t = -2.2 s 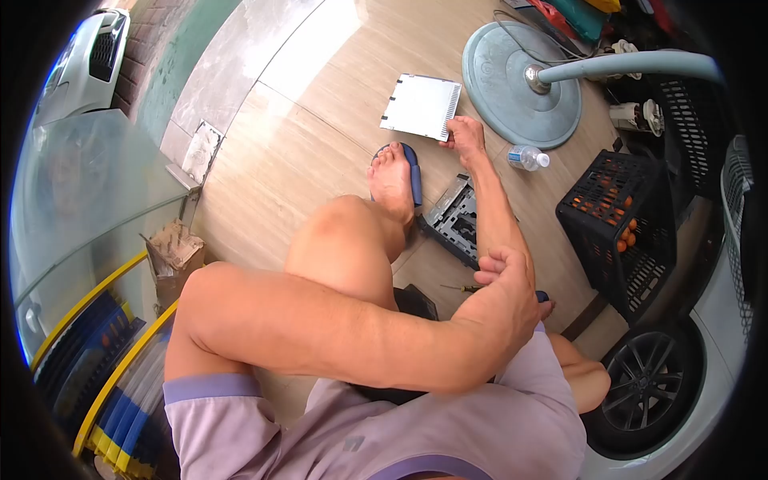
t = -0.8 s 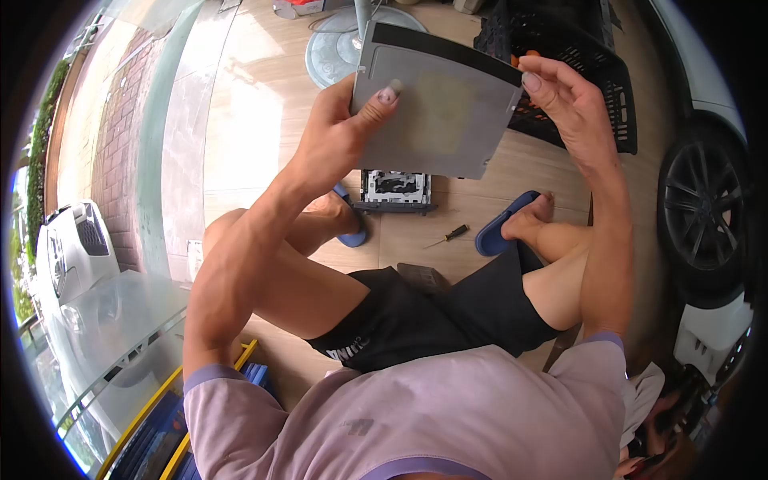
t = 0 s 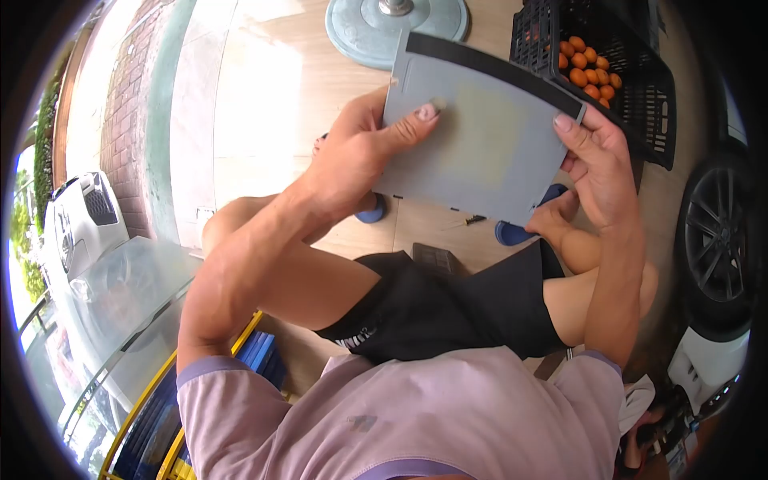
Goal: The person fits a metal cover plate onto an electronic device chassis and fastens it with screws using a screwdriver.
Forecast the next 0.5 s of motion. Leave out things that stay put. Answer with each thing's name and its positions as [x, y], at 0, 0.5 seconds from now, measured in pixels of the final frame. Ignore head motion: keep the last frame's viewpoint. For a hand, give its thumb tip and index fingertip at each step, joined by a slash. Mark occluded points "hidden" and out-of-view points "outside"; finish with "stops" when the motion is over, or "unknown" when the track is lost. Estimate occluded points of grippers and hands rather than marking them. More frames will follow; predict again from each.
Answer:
gray metal cover plate: [476, 132] [476, 160]
left hand: [440, 107]/[445, 119] [415, 84]/[428, 99]
right hand: [561, 119]/[543, 109] [559, 143]/[543, 135]

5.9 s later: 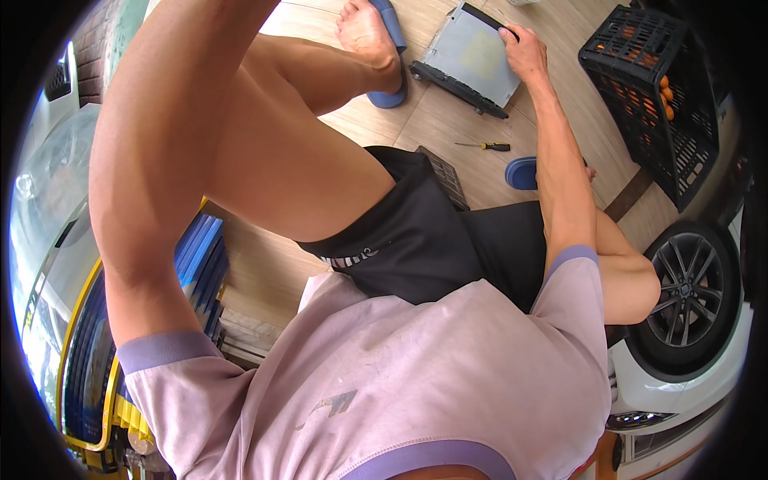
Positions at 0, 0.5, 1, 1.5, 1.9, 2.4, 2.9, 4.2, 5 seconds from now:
gray metal cover plate: hidden hidden hidden [479, 57] [477, 58] [472, 70] [487, 87] [487, 97] [465, 84]
car stereo chassis with black faceplate: [468, 70] [468, 70] [468, 70] [468, 70] [469, 67] [460, 75] [476, 89] [479, 94] [453, 80]

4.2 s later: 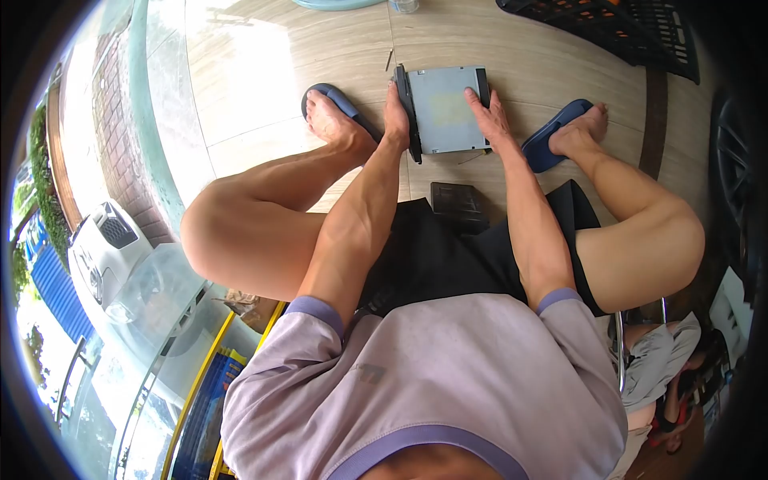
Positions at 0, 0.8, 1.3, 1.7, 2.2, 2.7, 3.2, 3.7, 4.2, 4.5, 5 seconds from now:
gray metal cover plate: [448, 109] [425, 112] [454, 115] stops
car stereo chassis with black faceplate: [439, 112] [409, 114] [442, 117] stops
left hand: [389, 82]/[413, 85] [367, 92]/[373, 109] [481, 22]/outside [556, 11]/[565, 1] [501, 77]/[517, 60] [481, 49]/[496, 32] [464, 34]/[477, 16] [454, 30]/[467, 13] [452, 5]/outside [463, 6]/outside [455, 2]/outside
right hand: [465, 89]/[489, 90] [442, 102]/[468, 95] [639, 212]/[660, 182] [706, 307]/[719, 299] [645, 470]/[641, 452] [681, 438]/[677, 419] [677, 270]/[692, 247] [670, 273]/[672, 256] stops

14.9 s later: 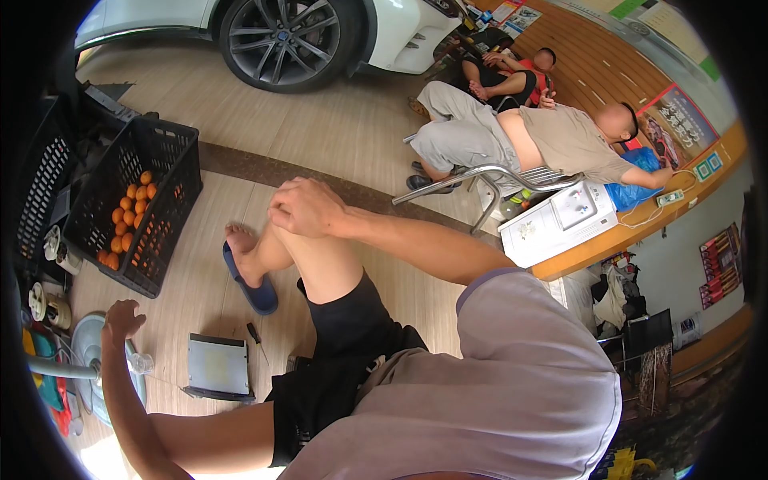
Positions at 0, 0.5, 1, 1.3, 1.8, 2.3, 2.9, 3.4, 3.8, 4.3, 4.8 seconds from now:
left hand: [141, 320]/[135, 309] [141, 319]/[135, 308] [142, 320]/[135, 308] [141, 320]/[136, 308] [142, 325]/[135, 313] [144, 318]/[138, 306] [146, 317]/[140, 304] [147, 306]/[143, 294] stops

